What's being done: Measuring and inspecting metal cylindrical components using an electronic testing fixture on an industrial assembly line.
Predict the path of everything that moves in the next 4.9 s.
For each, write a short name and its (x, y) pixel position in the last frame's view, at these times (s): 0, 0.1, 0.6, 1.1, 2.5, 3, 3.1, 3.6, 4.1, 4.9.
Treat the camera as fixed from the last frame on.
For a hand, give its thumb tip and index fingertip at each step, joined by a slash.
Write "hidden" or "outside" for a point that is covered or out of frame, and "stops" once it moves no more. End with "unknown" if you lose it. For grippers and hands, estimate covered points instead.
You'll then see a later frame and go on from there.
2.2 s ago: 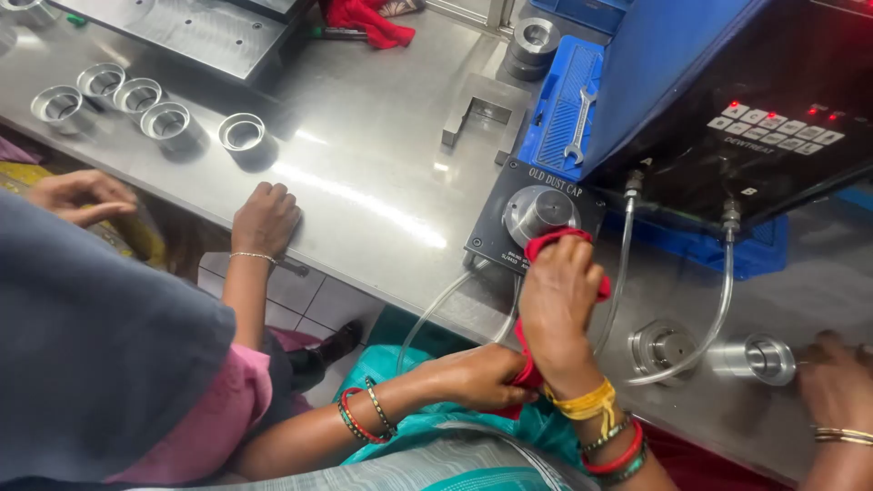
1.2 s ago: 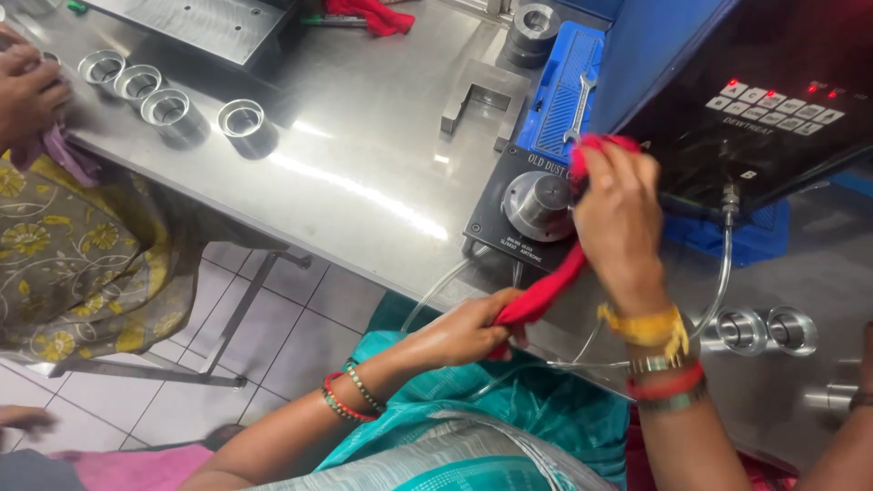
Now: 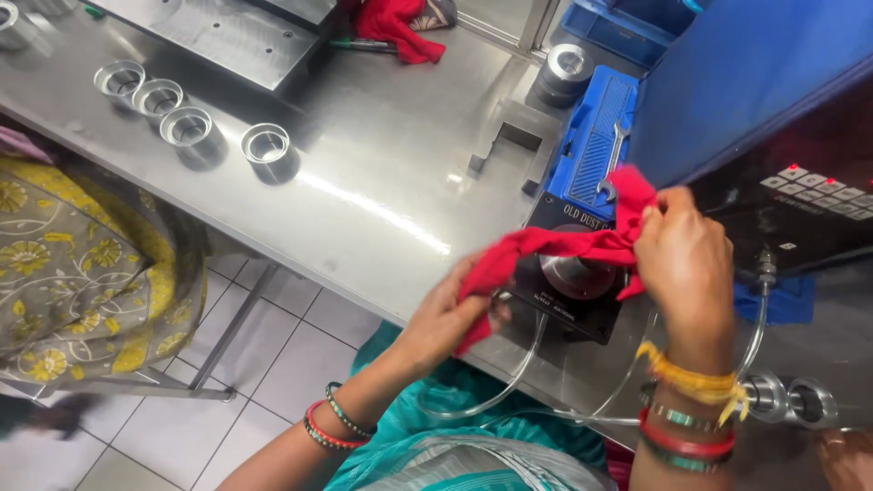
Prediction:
red cloth: (566, 243) (558, 235) (604, 113) (601, 124) (630, 137) stops
flanged metal cylinder: hidden hidden hidden (826, 422) (710, 398) (701, 395) (706, 403) (696, 398) (784, 408) (582, 250)
left hand: (492, 304)/(507, 261) (512, 282)/(481, 212) (599, 102)/(607, 100) (597, 172)/(596, 114) unknown
right hand: (651, 219)/(654, 219) (597, 212)/(609, 188) (630, 331)/(628, 313) (749, 424)/(745, 410) (680, 420)/(743, 379) (685, 424)/(722, 392) (684, 430)/(726, 394) (666, 413)/(711, 371) (731, 392)/(802, 378) (574, 274)/(635, 225)

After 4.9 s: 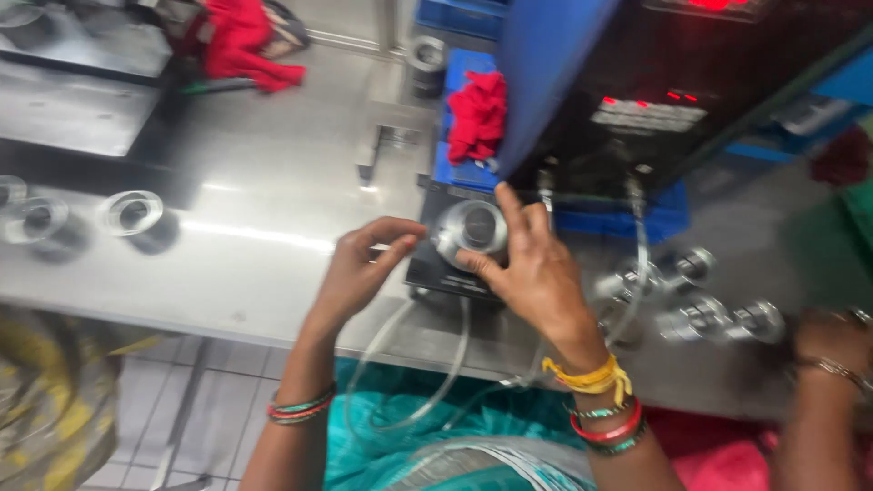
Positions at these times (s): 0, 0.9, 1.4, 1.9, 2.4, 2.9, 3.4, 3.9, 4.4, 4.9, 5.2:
flanged metal cylinder: (475, 228) (490, 222) (484, 236) (488, 241) (488, 230) (492, 229) (492, 219) (389, 204) (388, 161) (361, 221) (293, 223)
flanged metal cylinder: (696, 319) (645, 318) (610, 326) (609, 326) (606, 319) (615, 325) (627, 256) (471, 230) stops
flanged metal cylinder: (633, 281) (633, 281) (633, 281) (633, 281) (633, 281) (633, 281) (633, 281) (633, 281) (633, 281) (633, 281) (665, 301)
left hand: (416, 239)/(423, 232) (449, 235)/(449, 217) (486, 256)/(466, 213) (497, 266)/(490, 206) (505, 263)/(498, 210) (508, 260)/(484, 187) (500, 256)/(493, 172) (408, 225)/(382, 172) (387, 182)/(397, 171) (386, 240)/(365, 228) (348, 237)/(353, 203)
right hand: (474, 251)/(512, 192) (625, 335)/(652, 291) (596, 344)/(625, 296) (594, 324)/(618, 304) (593, 317)/(615, 300) (599, 324)/(648, 302) (600, 264)/(638, 218) (454, 253)/(478, 198) (588, 311)/(601, 279) (739, 363)/(737, 350) (768, 353)/(754, 329)

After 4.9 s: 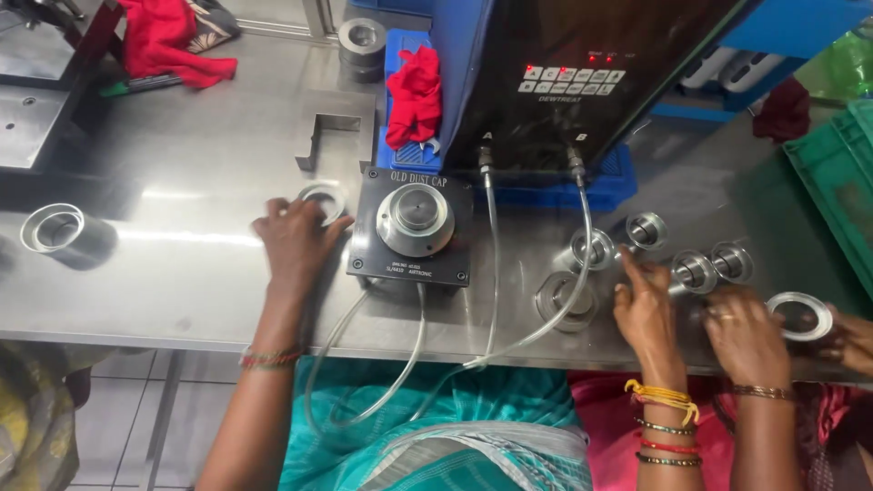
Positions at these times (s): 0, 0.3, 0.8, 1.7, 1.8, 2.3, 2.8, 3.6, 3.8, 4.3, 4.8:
flanged metal cylinder: (321, 205) (245, 212) (207, 219) stops
flanged metal cylinder: (416, 213) (416, 213) (416, 213) (438, 202) (442, 204) (377, 151) (347, 181) (352, 138) (355, 141) (317, 173) (258, 223)
flanged metal cylinder: (589, 250) (633, 266) (595, 297) (586, 294) (614, 297) (460, 219) (427, 201) (436, 202) (437, 205) (435, 211) (438, 211)
left hand: (349, 223)/(326, 212) (306, 223)/(307, 186) (349, 201)/(358, 186) (471, 233)/(428, 165) (469, 236)/(430, 165) (429, 186)/(388, 98) (372, 202)/(350, 151) (378, 166)/(364, 152) (387, 173)/(366, 154) (343, 207)/(326, 193) (440, 200)/(430, 191)
right hand: (714, 323)/(712, 310) (742, 311)/(727, 289) (583, 321)/(589, 268) (558, 297)/(599, 265) (585, 288)/(631, 260) (450, 233)/(476, 177) (402, 223)/(428, 167) (407, 224)/(431, 167) (408, 225)/(433, 169) (406, 227)/(435, 175) (417, 243)/(436, 177)

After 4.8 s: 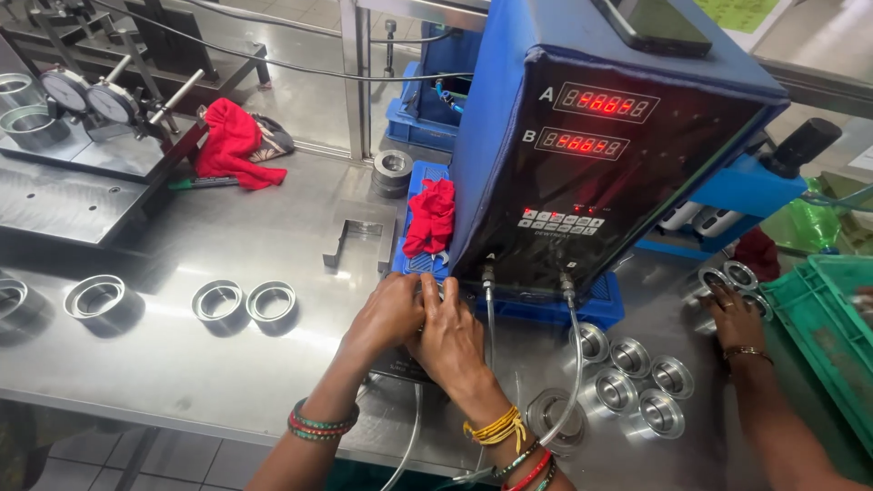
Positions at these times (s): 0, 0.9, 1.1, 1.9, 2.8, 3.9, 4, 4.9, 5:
flanged metal cylinder: (426, 303) (435, 297) (440, 289) (426, 295) (432, 295) (426, 293) (430, 294) (429, 305) (429, 305)
left hand: (428, 293)/(420, 284) (426, 287)/(418, 287) (428, 283)/(423, 276) (397, 284)/(390, 274) (423, 286)/(416, 282) (420, 281)/(413, 267) (424, 278)/(414, 264) (376, 312)/(377, 302) (375, 313)/(376, 304)
right hand: (404, 330)/(425, 273) (441, 296)/(443, 292) (444, 291)/(448, 280) (403, 317)/(445, 253) (426, 311)/(447, 271) (400, 326)/(427, 252) (401, 317)/(434, 250) (634, 402)/(656, 381) (635, 428)/(661, 411)

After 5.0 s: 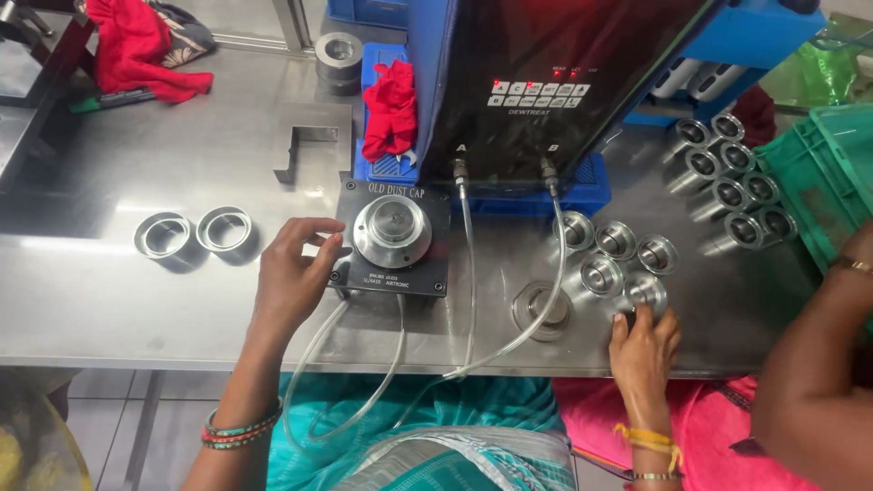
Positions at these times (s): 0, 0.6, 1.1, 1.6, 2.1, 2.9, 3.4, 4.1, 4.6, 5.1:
flanged metal cylinder: (393, 222) (393, 222) (389, 222) (404, 223) (309, 147) (310, 149) (298, 193) (165, 177) stops
flanged metal cylinder: (644, 293) (567, 301) (535, 306) (605, 286) (401, 221) (395, 218) (395, 218) (395, 218) (395, 218) (398, 227)
flanged metal cylinder: (602, 276) (602, 276) (602, 276) (602, 276) (602, 276) (602, 276) (602, 276) (599, 287) (548, 293) (539, 306)
left hand: (338, 235)/(338, 225) (323, 241)/(325, 232) (371, 242)/(356, 220) (420, 259)/(402, 185) (360, 173)/(305, 116) (318, 175)/(328, 163) (324, 210)/(311, 208) (255, 218)/(246, 200) (297, 255)/(300, 240) (401, 247)/(380, 213)
right hand: (614, 319)/(639, 301) (548, 319)/(580, 277) (533, 332)/(552, 271) (574, 292)/(609, 259) (390, 240)/(406, 184) (439, 294)/(446, 252) (613, 308)/(622, 288) (581, 299)/(619, 265) (537, 314)/(559, 262) (533, 328)/(538, 281)

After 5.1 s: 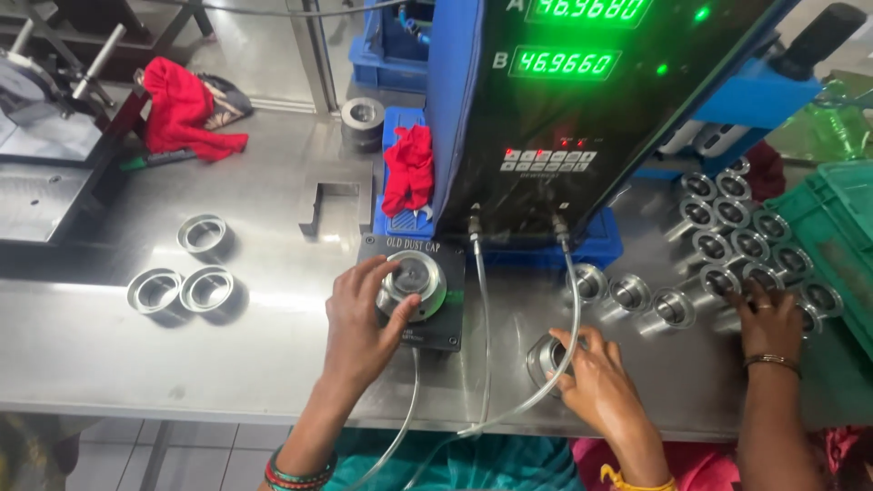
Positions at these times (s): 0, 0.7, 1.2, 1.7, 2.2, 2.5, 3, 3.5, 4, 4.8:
flanged metal cylinder: (411, 280) (412, 279) (338, 225) (336, 238) (336, 198) (332, 248) (241, 245) (249, 256) stops
flanged metal cylinder: (557, 356) (640, 328) (416, 268) (411, 276) (412, 265) (412, 265) (412, 265) (412, 265) (422, 269) (375, 223)
flanged metal cylinder: (628, 293) (628, 293) (628, 293) (628, 293) (628, 293) (628, 293) (626, 329) (567, 340) (558, 351) (437, 278)
left hand: (414, 298)/(394, 265) (433, 307)/(403, 231) (376, 253)/(340, 193) (358, 264)/(344, 238) (343, 218)/(346, 214) (354, 264)/(334, 254) (265, 259)/(267, 240) (311, 264)/(320, 250) (450, 286)/(407, 243) (405, 254)/(364, 190)
right hand: (550, 380)/(554, 329) (610, 318)/(644, 305) (390, 280)/(412, 235) (396, 317)/(418, 255) (519, 380)/(518, 356) (611, 337)/(618, 318) (600, 335)/(642, 314) (559, 365)/(570, 313) (539, 365)/(576, 318) (433, 301)/(455, 248)

